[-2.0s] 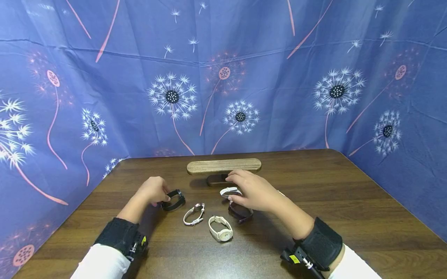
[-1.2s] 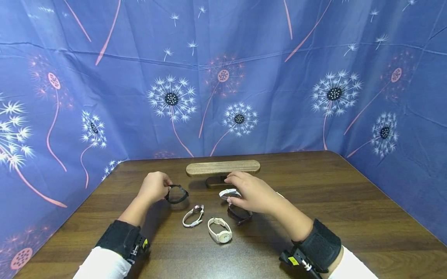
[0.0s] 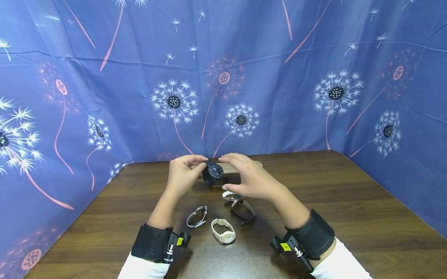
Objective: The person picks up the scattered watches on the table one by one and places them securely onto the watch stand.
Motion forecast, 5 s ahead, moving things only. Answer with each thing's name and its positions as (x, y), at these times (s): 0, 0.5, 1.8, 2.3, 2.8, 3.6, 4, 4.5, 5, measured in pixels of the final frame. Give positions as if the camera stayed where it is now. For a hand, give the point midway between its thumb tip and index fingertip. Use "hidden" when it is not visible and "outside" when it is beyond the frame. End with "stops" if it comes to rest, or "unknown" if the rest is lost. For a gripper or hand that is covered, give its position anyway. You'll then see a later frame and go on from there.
black watch with dark dial: (214, 173) (219, 174) (226, 171) (227, 172) (229, 172) (192, 167) (178, 165) (181, 167) (189, 171)
left hand: (209, 162) (215, 161) (220, 164) (232, 173) (232, 175) (195, 168) (181, 166) (184, 168) (192, 172)
right hand: (225, 174) (224, 173) (229, 173) (231, 174) (232, 175) (253, 162) (261, 166) stops

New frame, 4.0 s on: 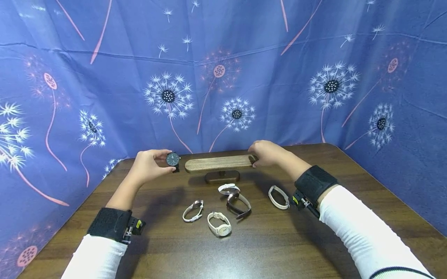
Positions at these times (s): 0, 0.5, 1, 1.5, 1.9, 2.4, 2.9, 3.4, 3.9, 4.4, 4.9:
black watch with dark dial: (173, 160) (176, 163) (184, 167) (190, 166) (196, 166) (207, 164) (213, 165) stops
left hand: (176, 161) (179, 164) (187, 168) (194, 169) (199, 168) (211, 167) (216, 166) (219, 166) (219, 165) (211, 164) (205, 170)
right hand: (256, 161) (255, 163) (254, 163) (254, 163) (254, 162) (254, 162) (254, 162) (254, 163) (254, 162) (253, 160) (248, 168)

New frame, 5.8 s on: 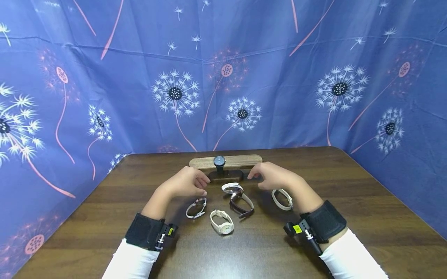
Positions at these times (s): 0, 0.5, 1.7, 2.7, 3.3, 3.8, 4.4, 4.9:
cream watch with angular face: (282, 199) (282, 200) (269, 191) (231, 172) (228, 173) (228, 173) (247, 160) (268, 156)
left hand: (211, 191) (208, 189) (211, 188) (235, 176) (231, 174) (230, 173) (220, 165) (200, 161)
right hand: (260, 184) (277, 192) (267, 185) (234, 173) (230, 175) (231, 175) (250, 160) (272, 156)

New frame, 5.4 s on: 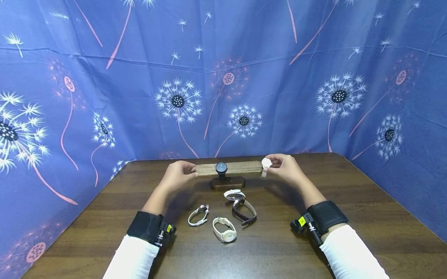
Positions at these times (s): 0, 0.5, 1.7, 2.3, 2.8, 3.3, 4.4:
cream watch with angular face: (266, 165) (263, 166) (253, 167) (249, 167) (245, 168) (240, 168) (232, 168)
right hand: (269, 165) (267, 166) (256, 167) (251, 168) (246, 168) (241, 169) (237, 166)

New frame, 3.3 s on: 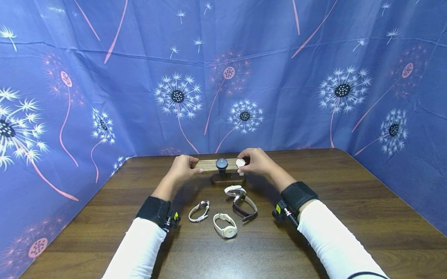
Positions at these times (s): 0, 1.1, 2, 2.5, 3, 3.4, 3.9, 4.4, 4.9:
brown-strap watch with round white dial: (245, 208) (245, 208) (245, 208) (245, 208) (246, 207) (243, 203) (229, 163) (222, 159) (225, 153)
left hand: (203, 166) (202, 163) (203, 192) (208, 198) (211, 197) (212, 194) (226, 165) (217, 154) (229, 154)
right hand: (242, 165) (238, 163) (251, 187) (252, 199) (252, 201) (250, 194) (244, 159) (233, 163) (235, 164)

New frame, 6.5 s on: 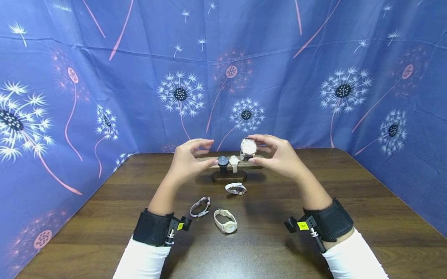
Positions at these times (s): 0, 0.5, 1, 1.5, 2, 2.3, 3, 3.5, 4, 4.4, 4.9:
brown-strap watch with round white dial: (248, 149) (276, 152) (272, 158) (264, 160) (260, 161) (260, 160) (253, 161) (247, 161) stops
left hand: (219, 153) (195, 158) (196, 165) (202, 164) (202, 165) (202, 165) (202, 165) (202, 165) (202, 164) (203, 161) (209, 170)
right hand: (255, 150) (281, 151) (279, 158) (270, 161) (266, 162) (266, 162) (258, 162) (251, 163) (251, 163) (254, 159) (258, 162)

